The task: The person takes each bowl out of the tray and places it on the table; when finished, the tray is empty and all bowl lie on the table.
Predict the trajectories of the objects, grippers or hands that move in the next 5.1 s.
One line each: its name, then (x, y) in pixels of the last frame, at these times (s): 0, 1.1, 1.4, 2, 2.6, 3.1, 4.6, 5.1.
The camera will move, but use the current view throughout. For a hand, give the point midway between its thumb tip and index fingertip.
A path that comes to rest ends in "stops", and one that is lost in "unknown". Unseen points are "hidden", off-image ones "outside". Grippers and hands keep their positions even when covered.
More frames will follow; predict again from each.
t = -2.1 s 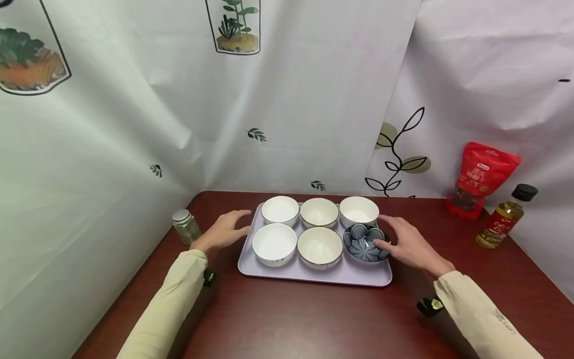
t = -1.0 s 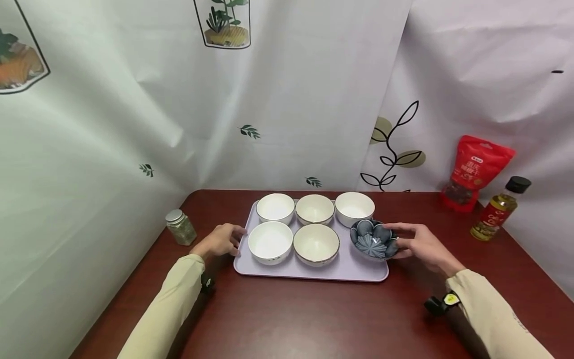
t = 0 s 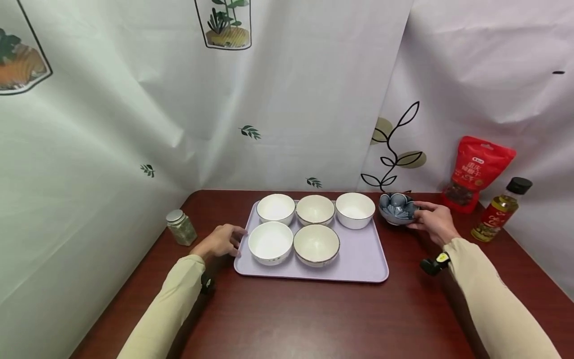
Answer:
blue flower-patterned bowl: (397, 209) (389, 199) stops
deep white bowl with thin dark rim: (355, 210) (355, 210) (355, 210) (355, 209) (354, 209) (370, 215) (433, 206) (431, 202)
right hand: (415, 209) (404, 198) (406, 202) (368, 208) (368, 208) (386, 213) (452, 206) (447, 203)

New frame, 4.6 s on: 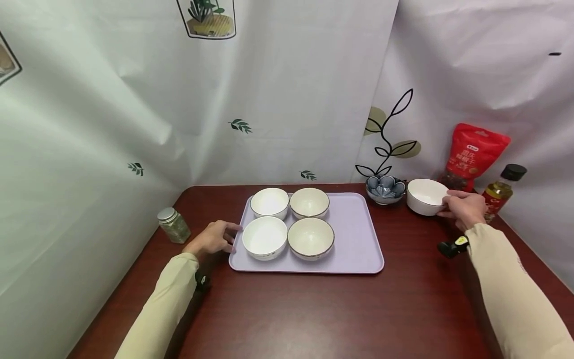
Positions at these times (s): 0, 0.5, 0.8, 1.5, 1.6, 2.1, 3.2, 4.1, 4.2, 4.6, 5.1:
cream bowl with brown rim: (311, 238) (311, 238) (311, 238) (311, 238) (311, 238) (310, 238) (390, 221) stops
right hand: (447, 196) (442, 193) (441, 190) (355, 218) (343, 224) (319, 234) (403, 219) (406, 213) (406, 212) (394, 196) (329, 197)

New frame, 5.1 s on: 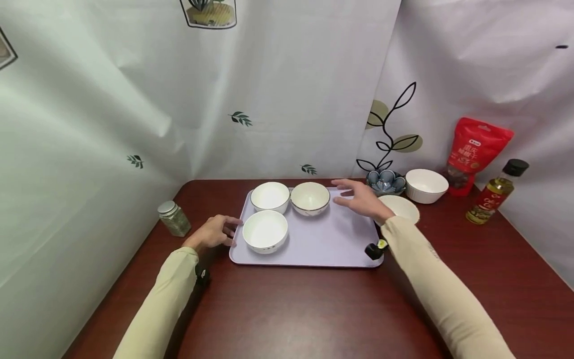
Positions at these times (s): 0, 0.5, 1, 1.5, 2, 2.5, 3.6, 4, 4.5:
cream bowl with brown rim: (310, 198) (310, 199) (311, 200) (323, 194) (357, 195) (403, 196) (448, 214) (444, 215) (443, 214)
right hand: (330, 192) (315, 192) (318, 196) (332, 191) (368, 190) (417, 191) (466, 215) (460, 216) (460, 213)

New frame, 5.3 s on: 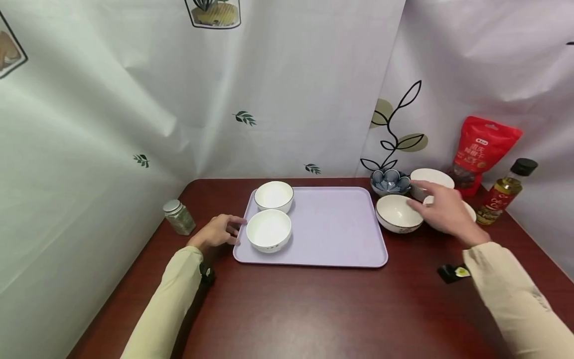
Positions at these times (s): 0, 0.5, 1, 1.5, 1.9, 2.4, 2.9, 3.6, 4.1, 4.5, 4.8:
wide white bowl: (269, 230) (269, 230) (269, 230) (269, 230) (275, 227) (323, 229) (387, 238) (421, 253) (418, 254) stops
right hand: (409, 192) (313, 215) (276, 224) (275, 225) (284, 221) (333, 222) (400, 233) (437, 250) (434, 251) (431, 249) (431, 241)

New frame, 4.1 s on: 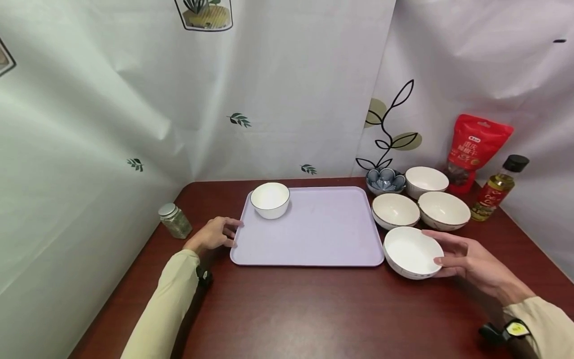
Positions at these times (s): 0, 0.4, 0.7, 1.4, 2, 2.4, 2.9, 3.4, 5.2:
white bowl with thin dark rim: (270, 199) (270, 199) (270, 199) (270, 199) (270, 200) (269, 201) (275, 199) (299, 191) hidden
right hand: (430, 249) (427, 247) (427, 239) (328, 200) (276, 194) (275, 196) (284, 195) (309, 186) unknown

